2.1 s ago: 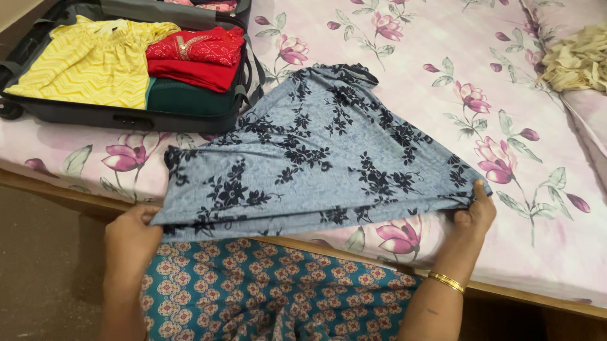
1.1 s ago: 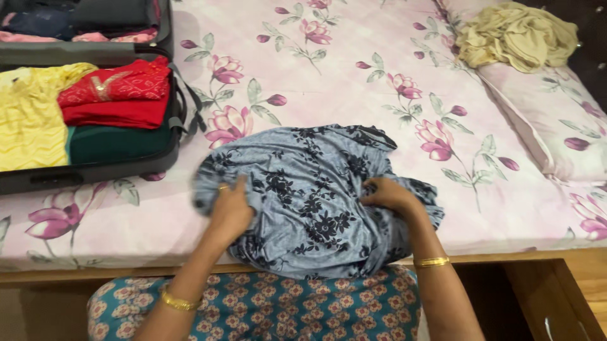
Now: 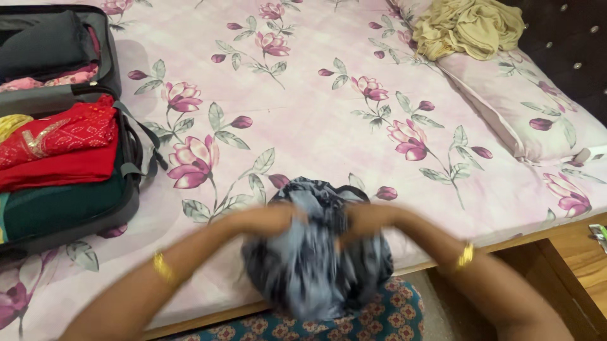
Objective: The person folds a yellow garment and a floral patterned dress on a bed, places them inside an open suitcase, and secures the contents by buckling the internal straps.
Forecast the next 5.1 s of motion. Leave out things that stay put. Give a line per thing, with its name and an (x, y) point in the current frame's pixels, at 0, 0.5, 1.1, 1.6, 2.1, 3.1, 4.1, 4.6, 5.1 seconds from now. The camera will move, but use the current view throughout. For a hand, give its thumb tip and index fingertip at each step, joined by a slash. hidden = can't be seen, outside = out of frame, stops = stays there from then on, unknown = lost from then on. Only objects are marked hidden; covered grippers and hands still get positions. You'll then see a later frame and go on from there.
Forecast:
blue floral dress: (316, 248) (334, 24) (317, 137) (311, 174) (309, 176) (310, 175) (318, 179) (328, 162) (323, 165)
right hand: (341, 242)/(342, 228) (469, 55)/(481, 44) (449, 187)/(460, 182) (470, 224)/(480, 219) (345, 213)/(352, 189) (311, 211)/(318, 195) (262, 148)/(262, 140) (223, 88)/(240, 72) (225, 84)/(235, 84)

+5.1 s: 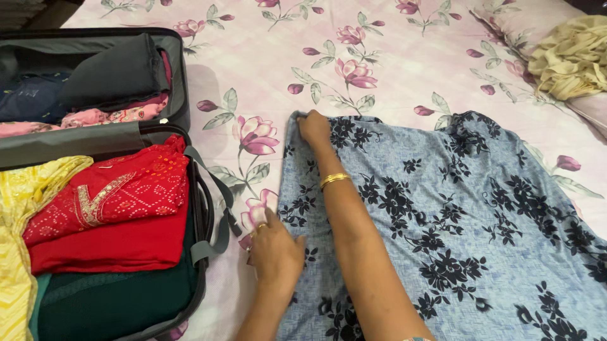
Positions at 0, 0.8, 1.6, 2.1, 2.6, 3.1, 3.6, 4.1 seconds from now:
blue floral dress: (432, 232) (410, 231) (396, 243) (418, 273) (420, 283) (417, 275) (423, 266) (427, 273)
left hand: (303, 238)/(270, 214) (262, 219)/(243, 192) (312, 252)/(296, 213) outside/(269, 340) outside outside outside/(315, 321) outside
right hand: (297, 120)/(307, 118) (250, 141)/(258, 114) (453, 250)/(466, 222) outside/(452, 325) outside/(456, 327) outside/(463, 325) outside outside

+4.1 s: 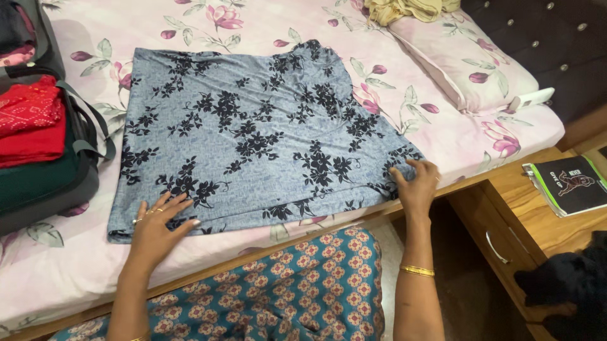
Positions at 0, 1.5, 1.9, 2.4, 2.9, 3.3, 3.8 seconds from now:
blue floral dress: (258, 140) (251, 146) (252, 136) (243, 142) (245, 139) (241, 138) (237, 139)
left hand: (197, 223)/(190, 202) (179, 213)/(183, 204) (100, 224)/(111, 206) (82, 231)/(89, 218) (82, 234)/(84, 224) (80, 234)/(85, 223) (80, 235)/(91, 224)
right hand: (389, 173)/(404, 165) (351, 184)/(351, 181) (381, 180)/(367, 167) (388, 203)/(369, 185) (379, 189)/(375, 179) (368, 169)/(381, 173) (362, 163)/(376, 145)

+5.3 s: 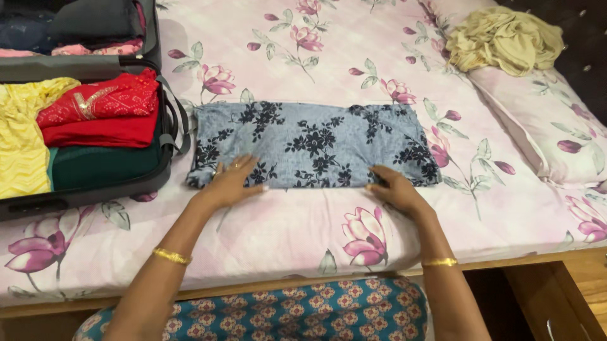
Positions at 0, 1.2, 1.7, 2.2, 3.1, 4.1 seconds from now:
blue floral dress: (313, 145) (313, 164) (318, 211) stops
left hand: (260, 188)/(250, 157) (188, 204)/(200, 190) (210, 269)/(216, 235) (230, 197)/(221, 173) (271, 179)/(261, 156) (225, 172)/(220, 159)
right hand: (373, 184)/(376, 167) (441, 196)/(428, 181) (455, 247)/(432, 218) (309, 219)/(315, 195) (368, 183)/(374, 165) (406, 162)/(413, 157)

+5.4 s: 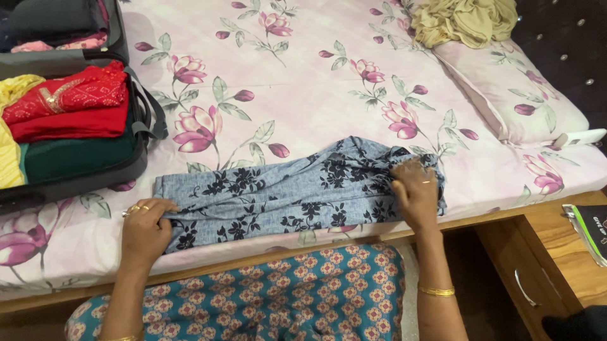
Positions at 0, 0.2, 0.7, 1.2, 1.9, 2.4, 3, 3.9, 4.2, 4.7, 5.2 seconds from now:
blue floral dress: (299, 197) (300, 196) (301, 196) (303, 198) (304, 202) (305, 202) (301, 205) (303, 203) (309, 202) (300, 200) (277, 204)
left hand: (162, 217)/(174, 209) (163, 216)/(173, 210) (168, 216)/(174, 210) (169, 213)/(171, 208) (165, 216)/(167, 211) (206, 215)/(205, 212) (270, 176)/(266, 154) (195, 193)/(170, 179) (184, 205)/(163, 187) (240, 211)/(227, 183) (267, 193)/(266, 180)
right hand: (399, 181)/(401, 169) (399, 167)/(399, 166) (386, 152)/(388, 148) (460, 163)/(463, 155) (455, 198)/(446, 187) (356, 203)/(363, 180) (293, 165)/(294, 148) (405, 168)/(419, 159) (411, 168)/(441, 163) (419, 179)/(428, 182) (307, 182)/(312, 172)

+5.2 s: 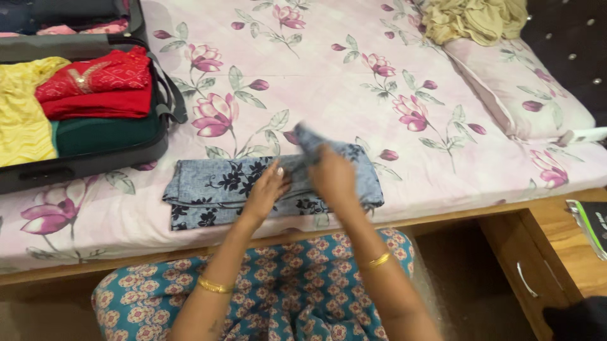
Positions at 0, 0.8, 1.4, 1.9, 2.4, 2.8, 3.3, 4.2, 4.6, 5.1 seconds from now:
blue floral dress: (289, 185) (293, 185) (288, 186) (291, 187) (275, 188) (274, 185) (275, 188) (222, 180) (219, 183) (226, 184)
left hand: (280, 173)/(278, 162) (292, 169)/(281, 150) (290, 151)/(287, 154) (282, 148)/(281, 135) (306, 163)/(303, 149) (307, 164)/(295, 140) (317, 206)/(296, 166) (178, 197)/(175, 182) (178, 195)/(164, 180) (216, 170)/(215, 147)
right hand: (319, 164)/(324, 154) (308, 191)/(311, 168) (308, 189)/(309, 170) (309, 188)/(310, 169) (302, 200)/(299, 179) (305, 205)/(304, 194) (359, 194)/(371, 186) (242, 210)/(221, 193) (257, 214)/(239, 196) (235, 162)/(229, 143)

